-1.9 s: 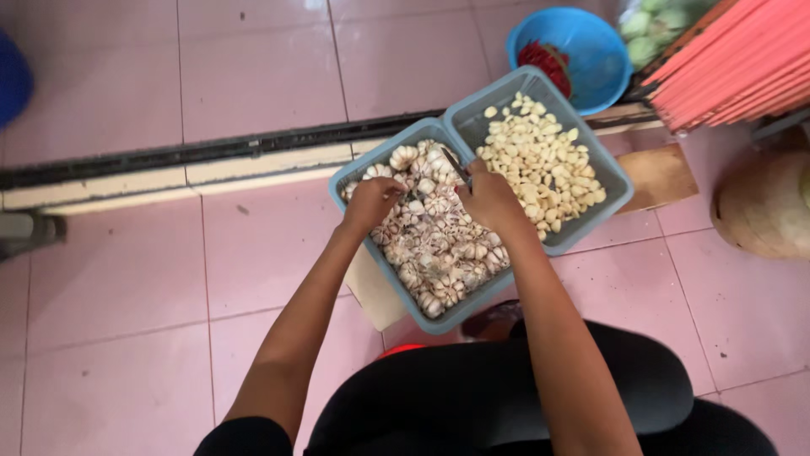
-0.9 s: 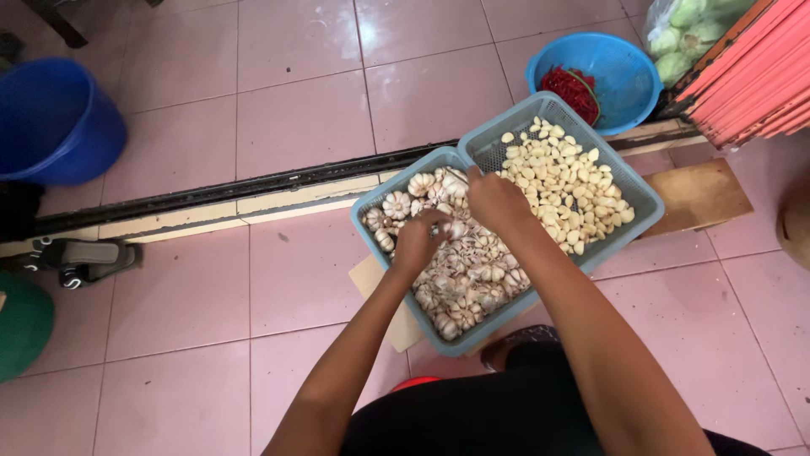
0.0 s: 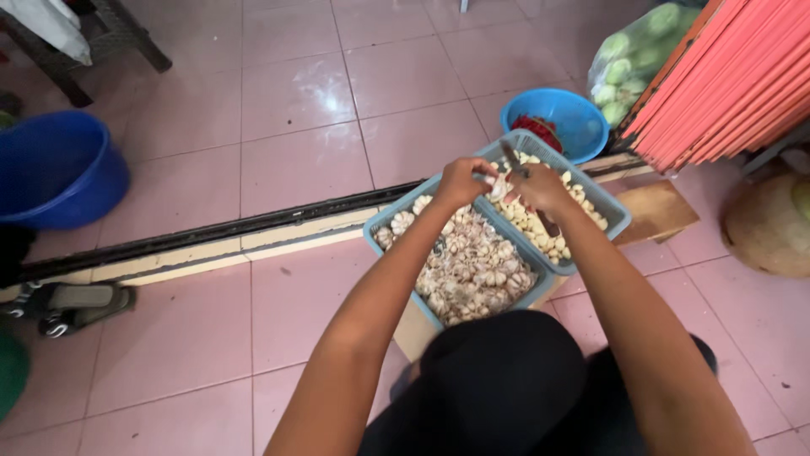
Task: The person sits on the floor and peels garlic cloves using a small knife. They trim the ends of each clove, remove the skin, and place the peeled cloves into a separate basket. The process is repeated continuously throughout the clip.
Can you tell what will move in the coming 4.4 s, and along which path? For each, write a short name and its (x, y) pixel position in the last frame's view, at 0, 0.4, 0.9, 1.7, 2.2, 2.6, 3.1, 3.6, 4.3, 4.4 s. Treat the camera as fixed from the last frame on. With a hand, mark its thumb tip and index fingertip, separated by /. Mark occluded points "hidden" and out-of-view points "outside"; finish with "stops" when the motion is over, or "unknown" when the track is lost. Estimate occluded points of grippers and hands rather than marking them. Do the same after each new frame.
small knife: (529, 187) (573, 208) (595, 196) (542, 200) (532, 127) (529, 81) (528, 100) (531, 101) stops
garlic clove: (496, 185) (555, 170) (557, 156) (496, 159) (514, 102) (511, 100) (515, 122) (521, 127) (528, 126) (528, 126)
left hand: (496, 180)/(498, 164) (555, 169)/(563, 165) (550, 156)/(545, 152) (488, 154)/(491, 152) (513, 105)/(511, 96) (511, 97)/(510, 88) (515, 118)/(517, 110) (518, 122)/(521, 121) (523, 120)/(528, 122) (524, 120)/(528, 122)
right hand: (497, 164)/(497, 172) (557, 166)/(544, 178) (573, 148)/(563, 157) (522, 166)/(521, 173) (527, 141)/(528, 142) (532, 98)/(536, 72) (533, 124)/(537, 106) (537, 124)/(541, 106) (547, 125)/(546, 111) (549, 124)/(547, 109)

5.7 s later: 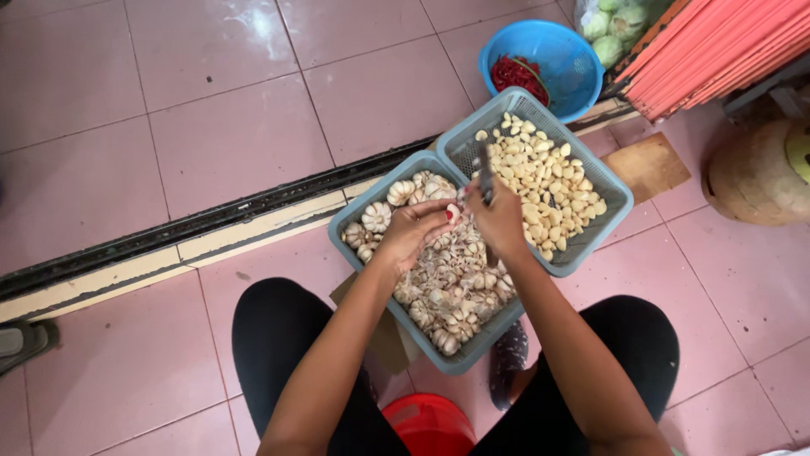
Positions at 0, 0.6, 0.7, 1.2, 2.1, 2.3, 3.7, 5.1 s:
small knife: (485, 175) (454, 193) (450, 191) (452, 200) (464, 195) (459, 194) (474, 205) (469, 195)
garlic clove: (452, 213) (442, 189) (441, 190) (443, 194) (446, 191) (449, 190) (448, 197) (459, 199)
left hand: (448, 211)/(455, 204) (435, 194)/(437, 182) (434, 195)/(436, 184) (433, 197)/(435, 187) (438, 194)/(441, 181) (440, 194)/(443, 181) (441, 201)/(444, 186) (451, 204)/(455, 191)
right hand: (470, 194)/(468, 195) (457, 215)/(464, 183) (456, 214)/(460, 185) (462, 215)/(459, 190) (463, 215)/(475, 187) (464, 213)/(467, 185) (461, 224)/(480, 209) (483, 217)/(478, 191)

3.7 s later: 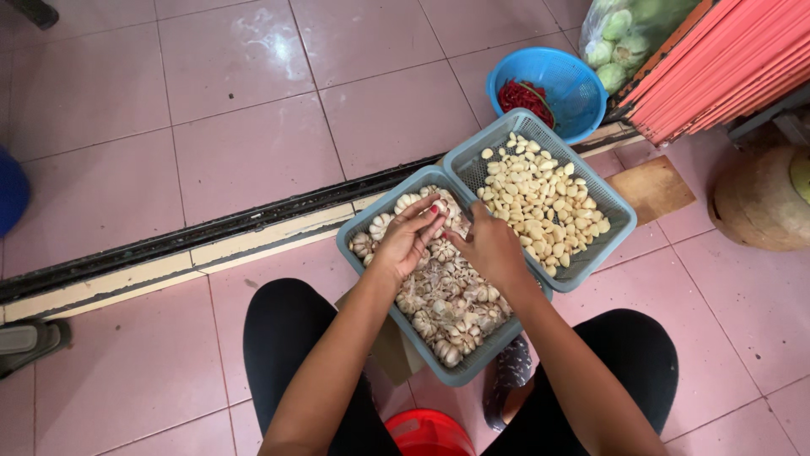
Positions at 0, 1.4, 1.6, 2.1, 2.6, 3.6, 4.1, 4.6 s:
small knife: (463, 214) (459, 204) (470, 204) (471, 201) (464, 207) (454, 207) (479, 193) (482, 207)
garlic clove: (440, 206) (450, 209) (458, 212) (458, 219) (447, 207) (446, 208) (453, 208) (458, 215)
left hand: (432, 210)/(437, 197) (443, 213)/(447, 201) (450, 216)/(455, 201) (454, 219)/(458, 205) (438, 210)/(443, 199) (436, 212)/(440, 202) (445, 209)/(450, 198) (448, 215)/(454, 205)
right hand: (450, 232)/(469, 218) (472, 225)/(467, 200) (479, 217)/(477, 197) (488, 218)/(483, 195) (470, 227)/(477, 208) (466, 227)/(461, 207) (485, 209)/(488, 193) (470, 218)/(477, 215)

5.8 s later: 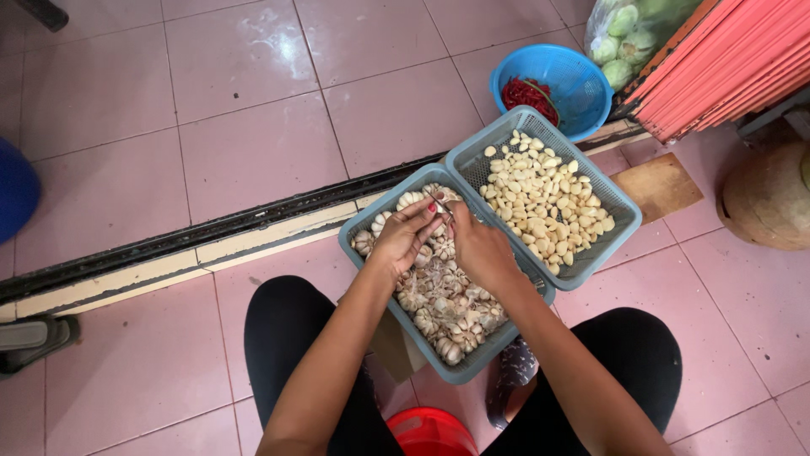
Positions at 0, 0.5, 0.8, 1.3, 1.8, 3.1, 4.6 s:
small knife: (440, 206) (446, 208) (468, 203) (446, 214) (446, 215) (437, 211) (451, 214)
left hand: (431, 209)/(438, 197) (432, 214)/(439, 202) (441, 221)/(448, 202) (431, 219)/(434, 201) (428, 221)/(434, 206) (430, 220)/(438, 210) (441, 222)/(440, 199)
right hand: (456, 229)/(454, 208) (464, 230)/(456, 210) (478, 219)/(482, 198) (454, 234)/(459, 213) (454, 233)/(455, 212) (459, 231)/(462, 226) (464, 234)/(462, 216)

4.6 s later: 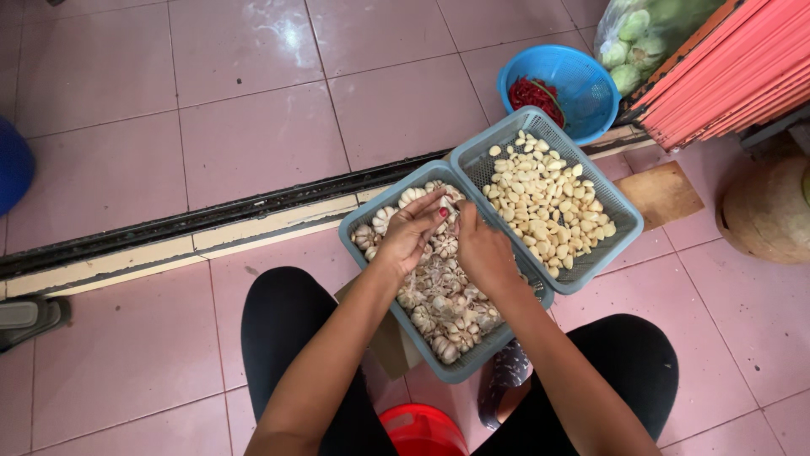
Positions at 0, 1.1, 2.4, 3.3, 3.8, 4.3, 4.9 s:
small knife: (453, 206) (469, 210) (473, 197) (450, 207) (445, 207) (467, 210) (454, 212)
left hand: (443, 214)/(443, 191) (442, 207)/(447, 192) (444, 213)/(450, 197) (436, 213)/(440, 198) (431, 214)/(436, 200) (445, 220)/(450, 204) (444, 224)/(446, 211)
right hand: (465, 227)/(465, 210) (468, 224)/(479, 208) (488, 218)/(486, 197) (457, 230)/(463, 213) (455, 230)/(455, 209) (477, 219)/(480, 203) (471, 235)/(462, 210)

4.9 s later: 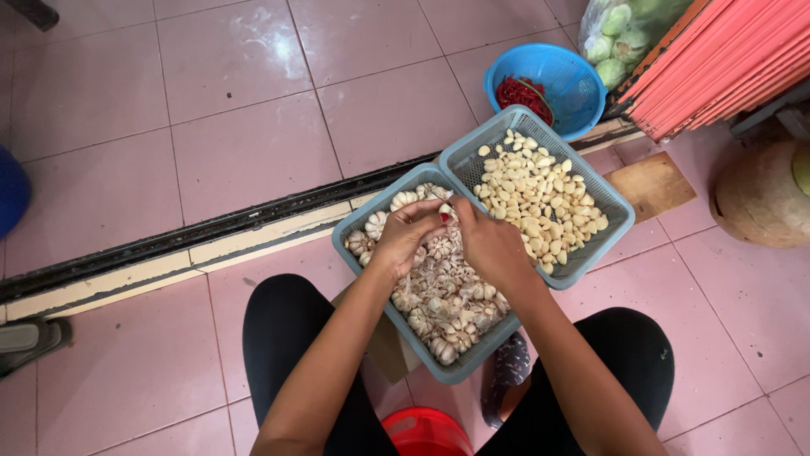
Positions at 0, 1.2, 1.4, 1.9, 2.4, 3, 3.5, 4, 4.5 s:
small knife: (449, 203) (447, 205) (446, 199) (470, 203) (459, 204) (458, 204) (466, 207) (469, 204) (450, 205)
right hand: (467, 225)/(457, 200) (457, 227)/(463, 201) (462, 224)/(460, 200) (471, 219)/(476, 194) (467, 230)/(467, 201) (466, 228)/(469, 205) (467, 221)/(473, 203) (468, 221)/(474, 203) (471, 230)/(466, 206)

